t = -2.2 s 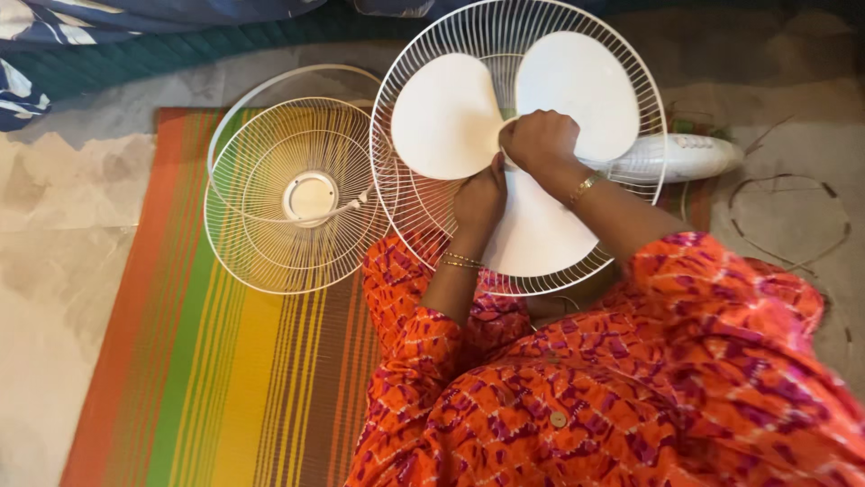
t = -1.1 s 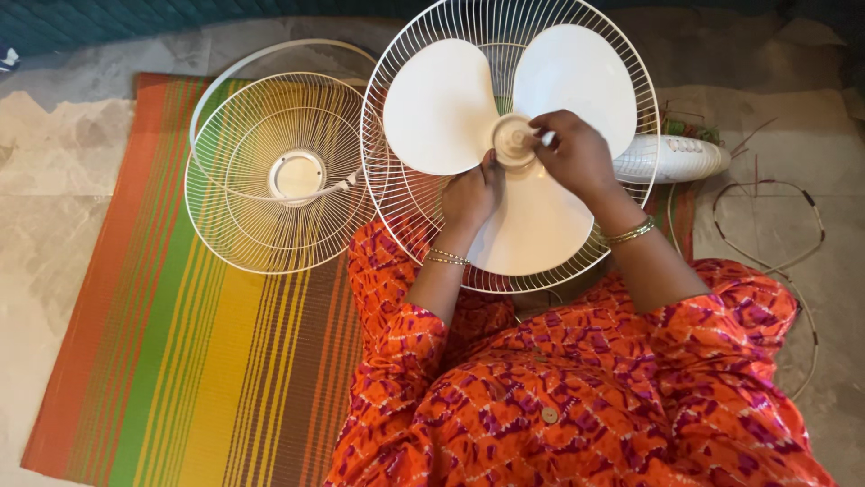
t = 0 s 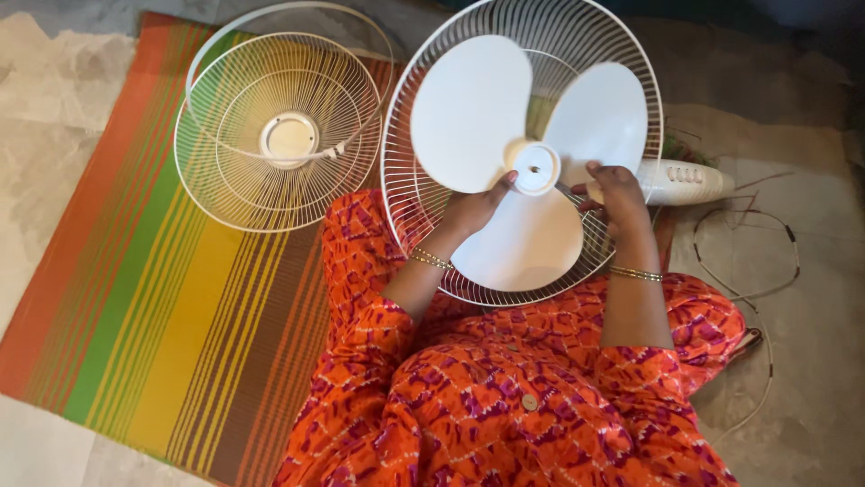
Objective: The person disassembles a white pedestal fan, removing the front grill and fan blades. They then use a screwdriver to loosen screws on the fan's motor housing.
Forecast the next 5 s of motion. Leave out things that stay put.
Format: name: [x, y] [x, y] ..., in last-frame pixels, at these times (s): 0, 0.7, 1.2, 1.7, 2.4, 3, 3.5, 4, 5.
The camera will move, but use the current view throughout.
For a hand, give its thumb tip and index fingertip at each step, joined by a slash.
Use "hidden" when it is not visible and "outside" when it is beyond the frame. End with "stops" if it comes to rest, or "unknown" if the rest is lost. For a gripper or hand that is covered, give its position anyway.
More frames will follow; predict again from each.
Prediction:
white three-blade fan propeller: [532, 168] [395, 84] [259, 110] [282, 144] stops
small white blade cap: [595, 191] [663, 182] [597, 194] [566, 190] [346, 189] [318, 162] [306, 173] [336, 167] [336, 167]
left hand: [513, 176]/[505, 169] [351, 125]/[362, 113] [245, 120]/[264, 125] [325, 189]/[333, 184] [325, 152]/[339, 139] [291, 165]/[301, 152] [302, 144]/[284, 132] [429, 146]/[415, 115] [492, 223]/[542, 158]
right hand: [593, 167]/[596, 172] [673, 155]/[666, 158] [586, 172]/[587, 173] [567, 167]/[568, 163] [568, 170]/[574, 159] [522, 194]/[541, 170] [489, 199]/[548, 162] [489, 182]/[549, 146] [571, 166]/[597, 119]

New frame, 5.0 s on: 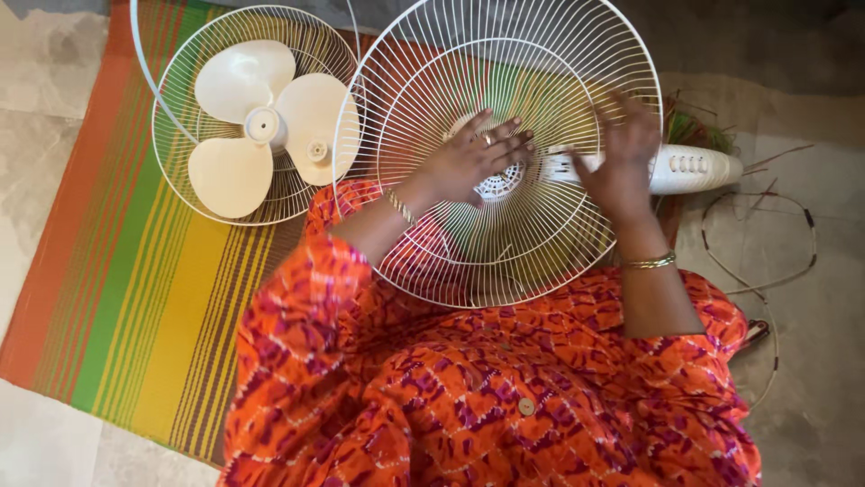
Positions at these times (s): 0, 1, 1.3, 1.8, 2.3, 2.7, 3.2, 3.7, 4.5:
white rear wire grill with open hub: [496, 157] [496, 157] [496, 153] [480, 155] [480, 156] [472, 157] [475, 158] [489, 157] [499, 152]
round perforated white lock nut: [495, 173] [491, 165] [494, 169] [483, 164] [480, 171] [475, 172] [482, 166] [490, 169] [498, 167]
left hand: [481, 214]/[535, 146] [518, 190]/[461, 141] [483, 210]/[528, 138] [507, 197]/[485, 146] [453, 200]/[516, 156] [459, 208]/[503, 155] [497, 206]/[481, 155] [478, 209]/[515, 147] [523, 264]/[508, 213]
right hand: [566, 154]/[595, 104] [599, 130]/[619, 100] [527, 174]/[527, 158] [534, 157]/[532, 142] [518, 176]/[518, 165] [521, 176]/[517, 165] [524, 178]/[521, 167] [524, 180]/[523, 165] [537, 163]/[541, 146]

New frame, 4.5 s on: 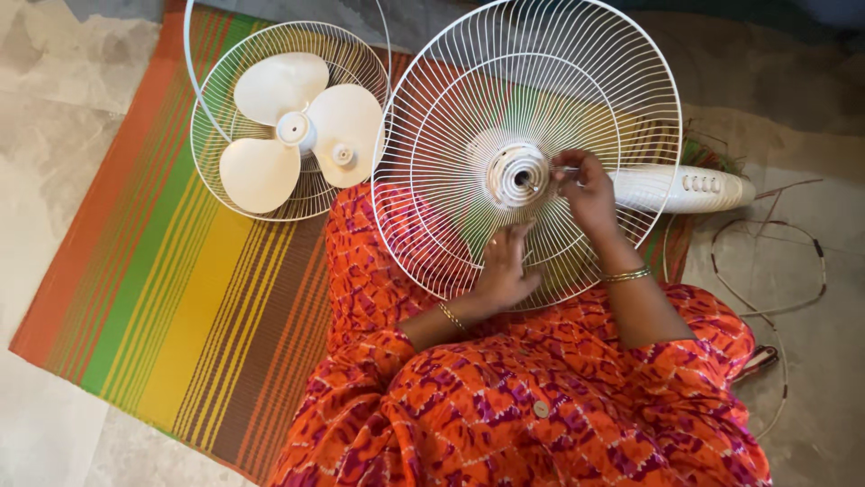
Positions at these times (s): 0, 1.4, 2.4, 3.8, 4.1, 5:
white rear wire grill with open hub: [522, 162] [533, 175] [545, 176] [536, 90] [540, 89] outside
round perforated white lock nut: [519, 177] [300, 120] [333, 153] stops
left hand: [540, 271]/[528, 221] [308, 162]/[297, 154] [348, 166]/[356, 146] [394, 113]/[381, 94] [398, 117]/[386, 94] [247, 171]/[253, 150]
right hand: [558, 175]/[562, 159] [628, 163]/[630, 152] [705, 158]/[674, 167] [684, 140]/[654, 121] [685, 140]/[658, 123] [676, 148]/[673, 141]

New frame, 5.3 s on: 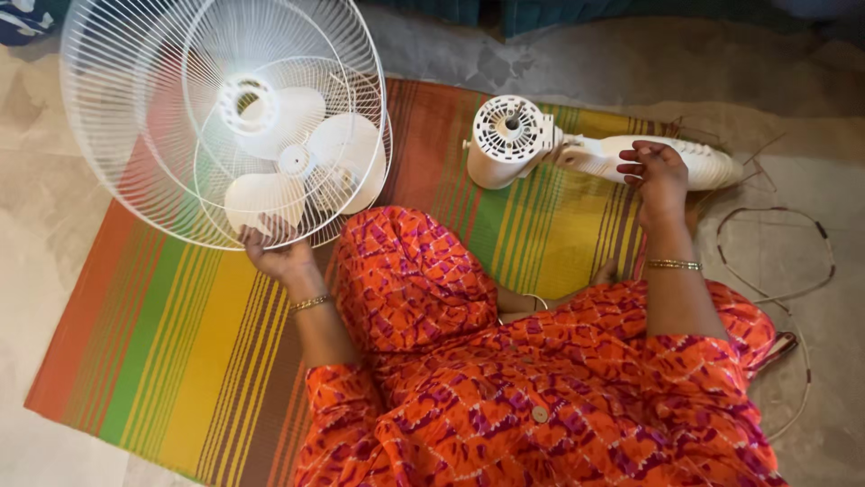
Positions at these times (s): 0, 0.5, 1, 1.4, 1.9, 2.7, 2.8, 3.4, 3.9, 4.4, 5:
white rear wire grill with open hub: [246, 104] [301, 153] [315, 136] stops
white fan motor and column body: [603, 158] [613, 160] [608, 158] [609, 151] [617, 140] [653, 111] [659, 106] [667, 118] [624, 146] stops
left hand: [253, 234]/[249, 225] [277, 227]/[278, 224] [326, 195]/[257, 209] [501, 176]/[454, 132] [497, 174]/[446, 117] [481, 163]/[437, 120] [464, 157]/[416, 110] [435, 121]/[421, 117] [466, 125]/[448, 120] [468, 127]/[451, 122] [454, 129]/[440, 127]
right hand: [643, 150]/[638, 146] [640, 168]/[653, 160] [654, 176]/[643, 179] [664, 171]/[663, 175] [714, 161]/[668, 158] [715, 132]/[693, 120] [711, 130]/[703, 116] [822, 168]/[802, 120] [748, 182]/[740, 164] [755, 193]/[749, 173] [746, 179]/[730, 167]

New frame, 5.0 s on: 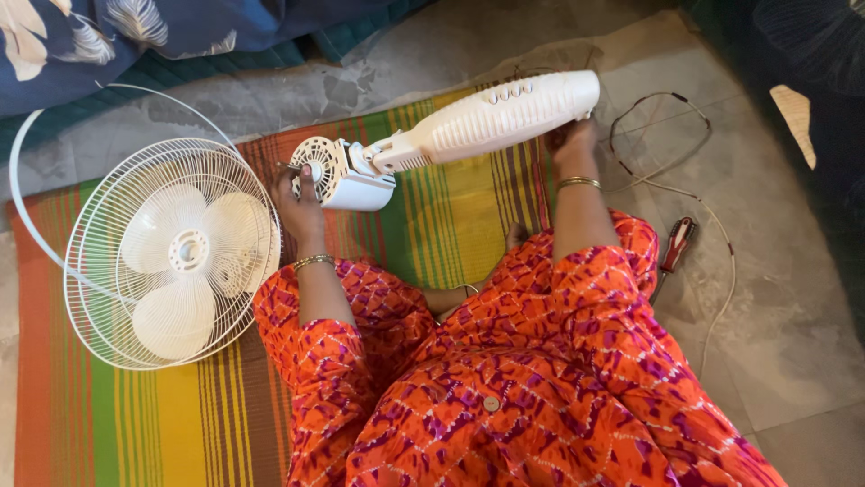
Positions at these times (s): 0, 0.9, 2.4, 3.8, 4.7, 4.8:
white fan motor and column body: [443, 137] [413, 166] [427, 156] [422, 186] stops
left hand: [307, 171]/[296, 172] [276, 205]/[254, 204] [275, 245]/[282, 205] [238, 232]/[266, 209] [277, 230]/[278, 223] [279, 235]/[272, 228]
right hand: [585, 108]/[567, 104] [600, 68]/[534, 89] [591, 90]/[561, 80] [576, 107]/[558, 115] [553, 112]/[551, 113] [574, 93]/[572, 93]

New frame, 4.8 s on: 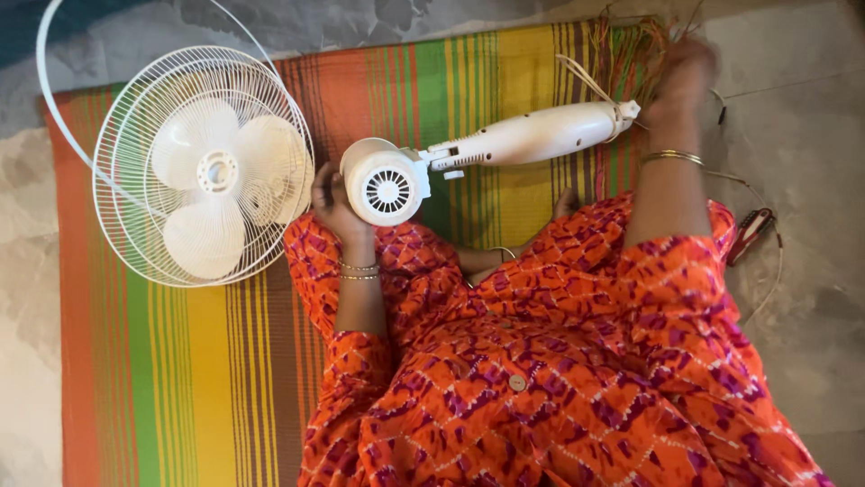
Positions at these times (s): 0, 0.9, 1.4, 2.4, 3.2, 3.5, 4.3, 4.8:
red and black screwdriver: [750, 234] [776, 203] [682, 95] [557, 112] [537, 129] [521, 138] [499, 138] [497, 142]
left hand: [335, 177]/[328, 169] [491, 171]/[480, 140] [489, 167]/[486, 137] [481, 172]/[489, 144] [491, 194]/[485, 149] [493, 194]/[487, 149] [479, 165]/[481, 136] [480, 167]/[481, 142]
right hand: [681, 42]/[679, 43] [775, 181]/[788, 175] [648, 130]/[674, 108] [560, 138]/[579, 113] [535, 151]/[551, 122] [516, 162]/[520, 127] [531, 172]/[531, 147] [516, 180]/[527, 158]

